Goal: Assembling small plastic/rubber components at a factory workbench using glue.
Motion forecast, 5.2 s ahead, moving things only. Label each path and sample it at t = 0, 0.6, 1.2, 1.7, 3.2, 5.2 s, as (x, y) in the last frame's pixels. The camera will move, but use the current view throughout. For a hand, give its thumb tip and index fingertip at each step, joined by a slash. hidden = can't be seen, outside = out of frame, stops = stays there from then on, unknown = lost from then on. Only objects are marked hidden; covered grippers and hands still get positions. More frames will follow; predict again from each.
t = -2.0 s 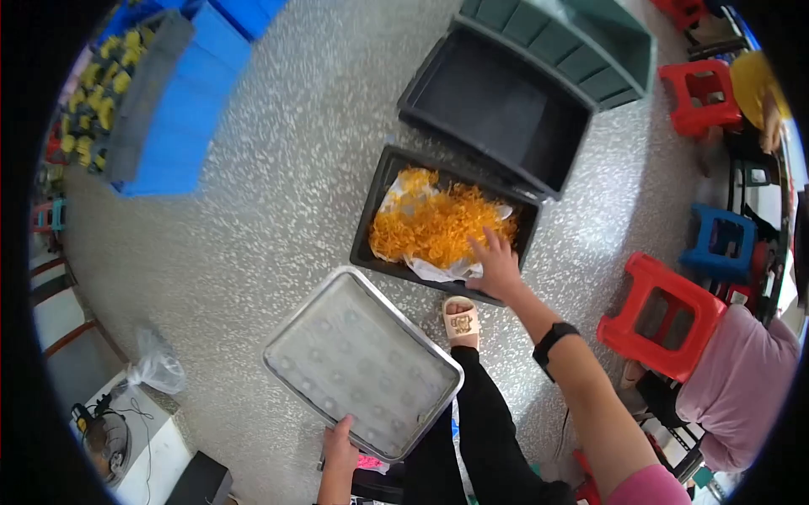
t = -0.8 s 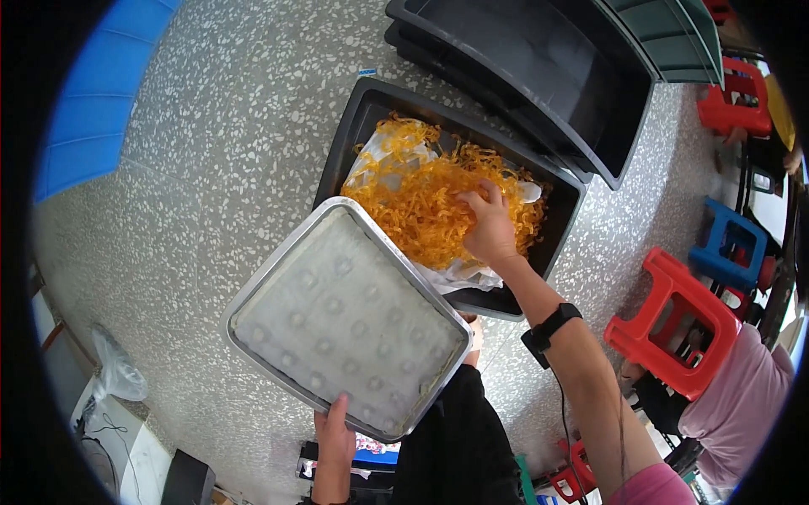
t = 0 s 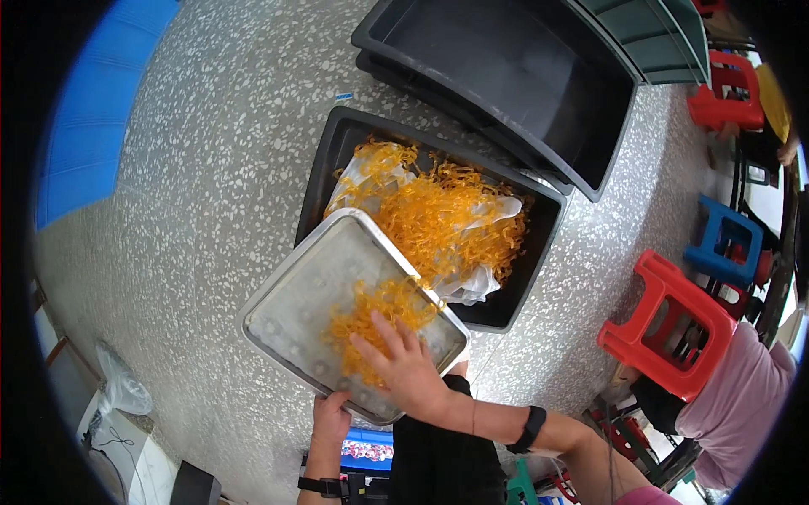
silver metal tray: (354, 316) (335, 336) (326, 322) (345, 311) outside outside
bunch of orange plastic parts: (379, 328) (354, 344) (347, 328) (363, 312) (370, 431) (599, 499)
left hand: (349, 392)/(342, 367) (328, 407)/(326, 382) (324, 399)/(320, 377) (333, 394)/(333, 366) outside/(317, 487) outside
right hand: (382, 381)/(361, 342) (421, 251)/(401, 214) (439, 256)/(428, 233) (470, 328)/(467, 301) outside/(623, 476) outside

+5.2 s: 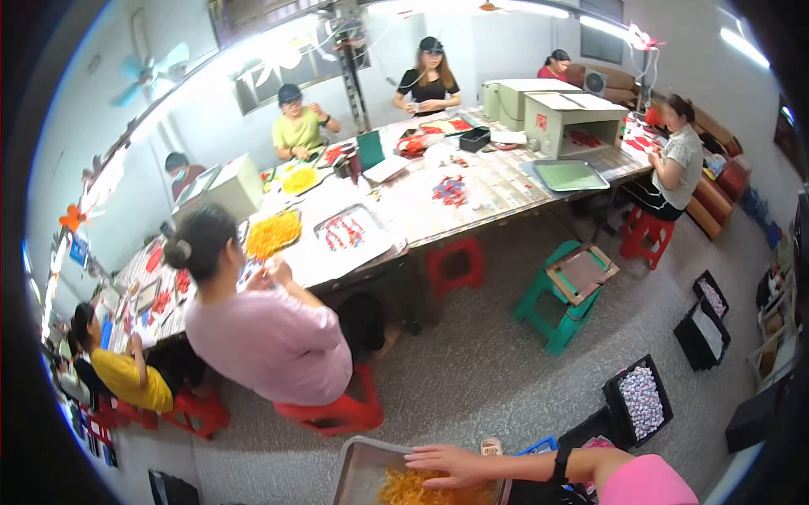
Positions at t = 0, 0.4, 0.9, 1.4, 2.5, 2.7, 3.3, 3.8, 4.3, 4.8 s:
silver metal tray: (417, 480) (494, 367) (550, 269) (561, 202) (502, 179) stops
bunch of orange plastic parts: (417, 490) (509, 370) (564, 266) (566, 200) (505, 179) stops
left hand: outside (474, 432)/(477, 425) (522, 319)/(524, 314) (517, 250)/(518, 254) (431, 299)/(430, 306) (412, 282)/(412, 288) (403, 297)/(405, 304) (423, 296)/(424, 302) (449, 295)/(451, 300) (469, 279)/(470, 284)
right hand: (425, 486)/(404, 465) (560, 345)/(557, 331) (601, 293)/(597, 287) (596, 235)/(594, 231) (521, 202)/(524, 204) (519, 202)/(526, 208) (540, 243)/(538, 247) (559, 258)/(556, 257) (563, 220)/(563, 224) (594, 274)/(597, 270)

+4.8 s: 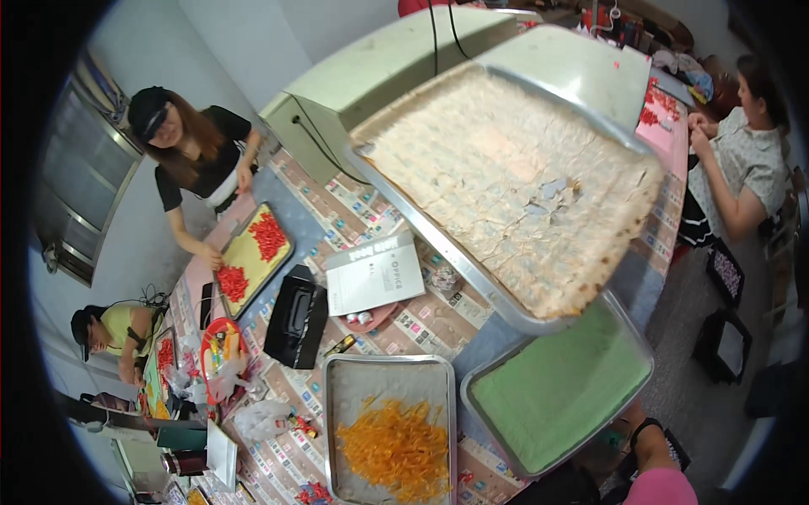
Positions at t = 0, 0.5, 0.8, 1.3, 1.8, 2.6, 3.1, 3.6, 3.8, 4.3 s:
green-lined metal tray: (559, 385) (559, 385) (559, 385) (559, 385) (566, 366) (590, 355) (563, 375) stops
small white paper slip: hidden hidden (360, 185) (360, 185) (360, 185) (360, 185) (360, 185) (370, 188) (375, 173) (372, 185)
left hand: outside outside outside outside (437, 498)/(417, 492) outside outside/(488, 494) outside outside outside
right hand: (602, 426)/(606, 404) (591, 451)/(589, 444) (597, 451)/(595, 445) (601, 419)/(598, 414) (616, 372)/(611, 386) (643, 390)/(644, 387) (441, 300)/(430, 292) (399, 176)/(393, 152) (407, 159)/(405, 151) (399, 166)/(401, 163)

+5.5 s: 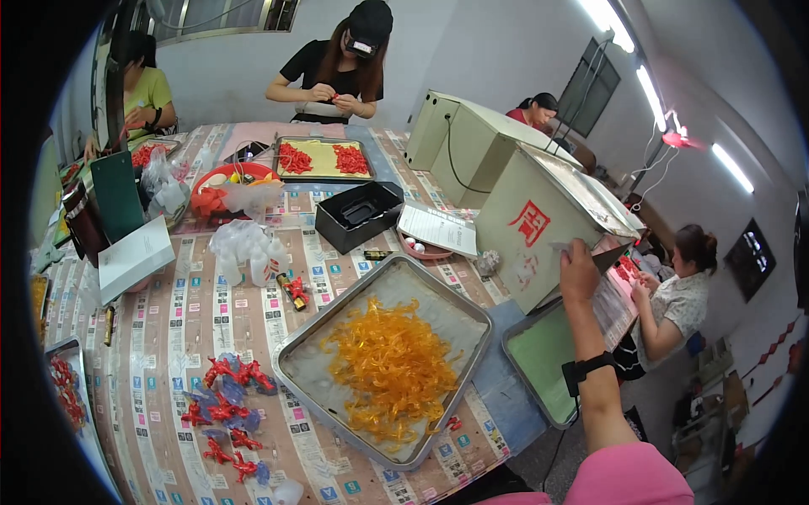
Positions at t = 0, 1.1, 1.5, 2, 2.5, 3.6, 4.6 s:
small white paper slip: (560, 246) (570, 237) (569, 235) (576, 241) (575, 242) (560, 257) (560, 257)
left hand: outside outside outside outside outside outside (701, 475)/(703, 475)
right hand: (566, 253)/(573, 246) (571, 248)/(581, 244) (572, 251)/(571, 247) (568, 263)/(563, 255) (564, 271)/(562, 253) (566, 449)/(557, 443) (527, 476)/(520, 473)

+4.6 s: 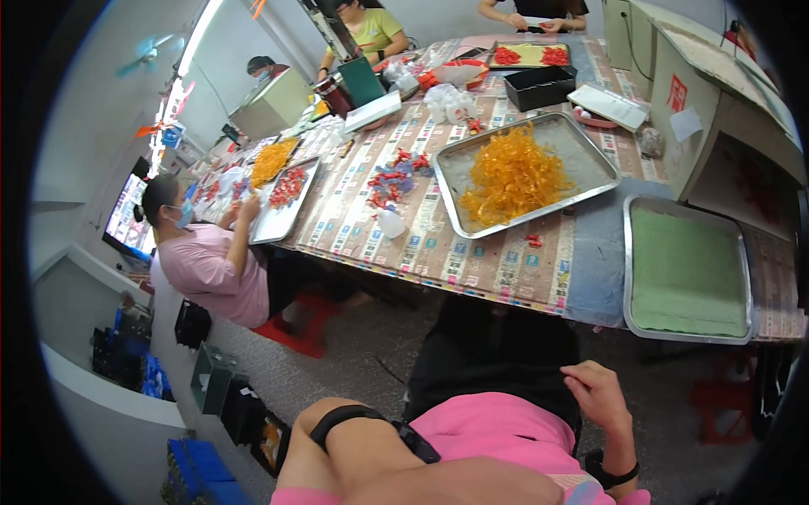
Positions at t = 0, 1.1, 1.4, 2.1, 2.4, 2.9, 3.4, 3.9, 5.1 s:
silver metal tray: (525, 174) (525, 174) (525, 174) (508, 188) (513, 195) (510, 200) (514, 202) (513, 197) (520, 185)
bunch of orange plastic parts: (513, 177) (513, 177) (513, 177) (500, 189) (505, 195) (503, 203) (505, 202) (502, 200) (510, 189)
left hand: (547, 501)/(540, 496) (455, 291)/(459, 287) (452, 268)/(449, 257) (454, 253)/(449, 237) (453, 261)/(448, 243) (450, 271)/(441, 250) (448, 264)/(443, 246) (446, 257)/(442, 240) (429, 281)/(422, 259)
right hand: (569, 381)/(566, 370) (523, 262)/(522, 247) (532, 268)/(526, 257) (570, 223)/(570, 217) (591, 143)/(591, 140) (593, 127)/(593, 120) (604, 192)/(604, 181) (615, 309)/(627, 282) (558, 244)/(555, 231)

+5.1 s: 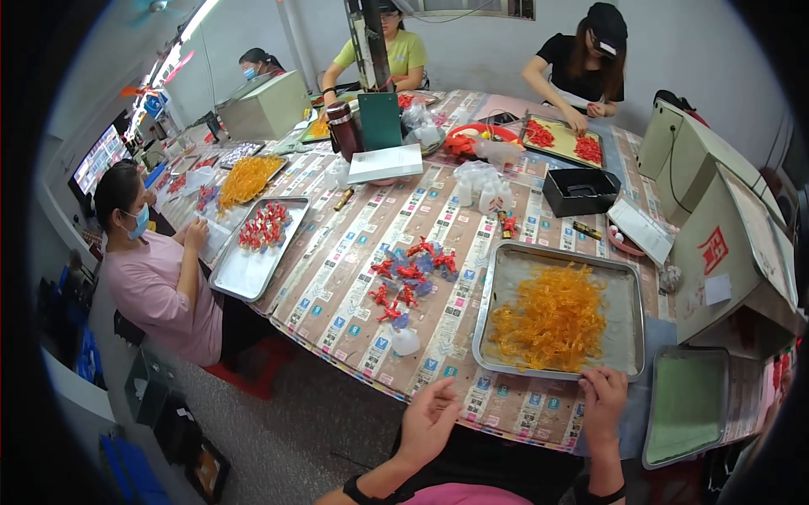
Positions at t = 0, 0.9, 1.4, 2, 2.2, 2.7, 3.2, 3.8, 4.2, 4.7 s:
small white glue bottle: (404, 342) (417, 348) (535, 424) (557, 412) (556, 414) (557, 414) (557, 413) (573, 405) stops
bunch of red and blue plastic figures: (411, 274) (411, 274) (411, 274) (411, 274) (425, 270) (430, 330) (427, 342) stops
left hand: (453, 404)/(446, 378) (429, 358)/(414, 344) (530, 441)/(532, 410) (453, 281)/(441, 237) (454, 287)/(447, 262) (450, 350)/(458, 334) (458, 381)/(466, 361) (406, 316)/(395, 280) (391, 308)/(393, 280) (400, 348)/(401, 300)
right hand: (587, 385)/(589, 375) (521, 417)/(524, 406) (516, 435)/(526, 404) (539, 421)/(549, 396) (538, 423)/(548, 397) (538, 423)/(548, 401) (541, 421)/(550, 400) (556, 410)/(567, 393) (573, 429)/(600, 397) (605, 374)/(624, 350)

